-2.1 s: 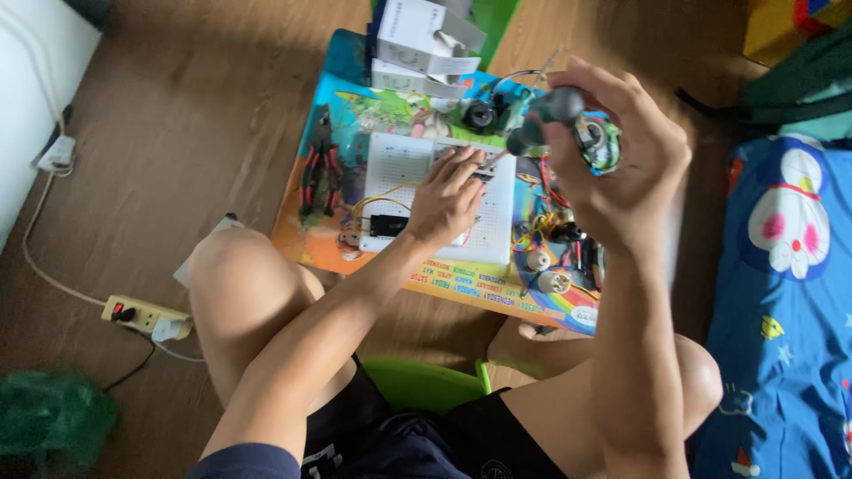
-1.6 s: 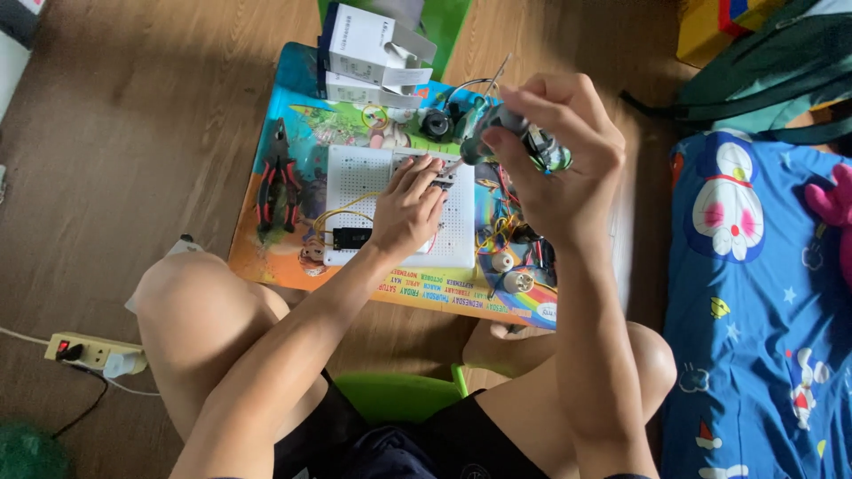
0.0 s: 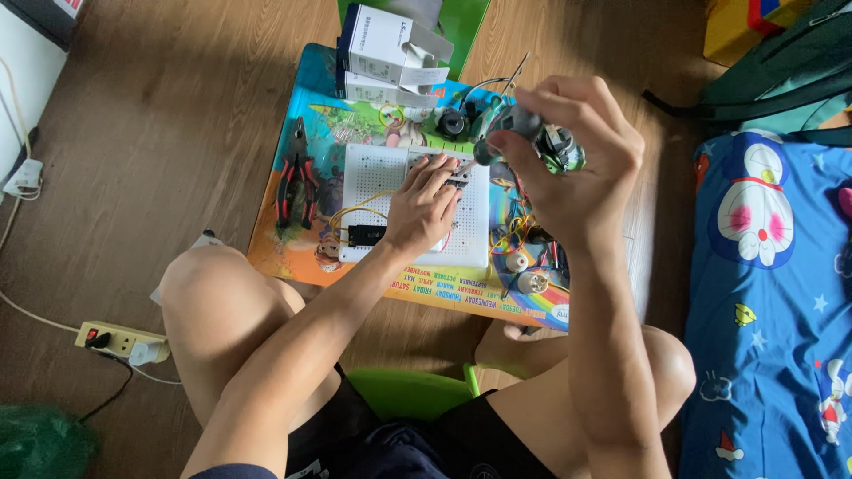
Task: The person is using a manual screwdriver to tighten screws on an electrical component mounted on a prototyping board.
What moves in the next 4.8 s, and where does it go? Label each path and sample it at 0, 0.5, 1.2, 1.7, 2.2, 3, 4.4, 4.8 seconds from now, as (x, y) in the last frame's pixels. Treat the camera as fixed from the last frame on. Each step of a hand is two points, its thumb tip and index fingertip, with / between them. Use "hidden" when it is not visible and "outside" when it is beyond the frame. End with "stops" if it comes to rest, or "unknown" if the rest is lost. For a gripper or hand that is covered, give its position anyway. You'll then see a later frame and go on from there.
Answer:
left hand: (461, 190)/(454, 186) (459, 190)/(454, 189) (457, 188)/(452, 188) (458, 188)/(452, 188) (458, 187)/(453, 187) (462, 190)/(453, 190) (461, 183)/(455, 163) (461, 183)/(456, 165)
right hand: (490, 128)/(513, 100) (520, 121)/(512, 83) (518, 121)/(527, 74) (520, 124)/(513, 88) (512, 122)/(520, 87) (505, 120)/(524, 83) (503, 129)/(503, 89) (492, 119)/(502, 92)

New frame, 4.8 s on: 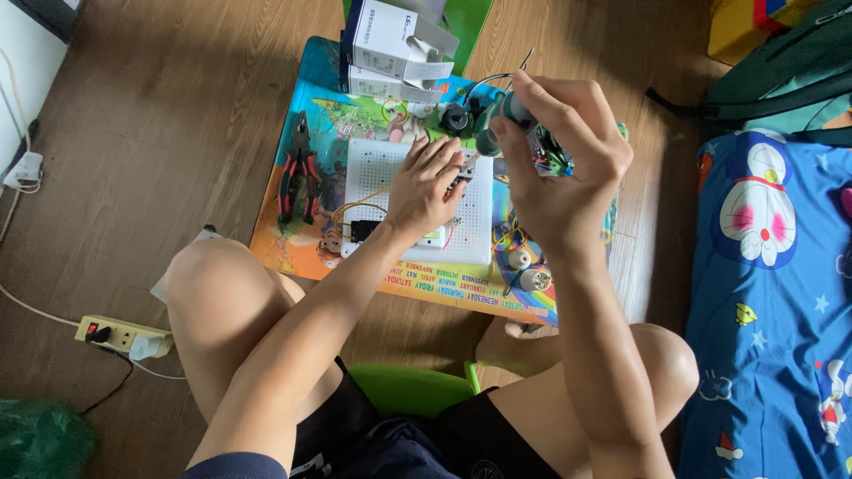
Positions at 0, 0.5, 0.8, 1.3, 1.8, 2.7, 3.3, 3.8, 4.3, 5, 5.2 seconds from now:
right hand: (503, 111)/(514, 84) (521, 121)/(511, 79) (497, 115)/(519, 80) (524, 116)/(519, 72) (478, 113)/(508, 84) (505, 123)/(501, 90) (471, 125)/(481, 97) (485, 108)/(512, 77) (502, 103)/(521, 73) (496, 100)/(532, 70) (509, 109)/(512, 79)

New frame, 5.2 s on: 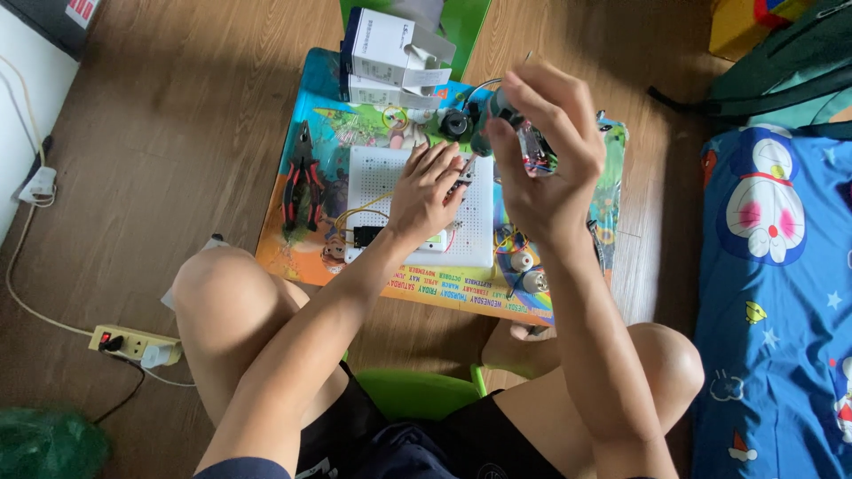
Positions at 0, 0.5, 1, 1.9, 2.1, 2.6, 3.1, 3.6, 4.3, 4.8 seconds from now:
right hand: (499, 113)/(501, 84) (471, 110)/(518, 84) (498, 110)/(523, 71) (479, 118)/(497, 90) (492, 124)/(499, 96) (517, 116)/(515, 84) (488, 112)/(506, 90) (488, 106)/(510, 87) (471, 114)/(513, 84) (495, 112)/(504, 85)

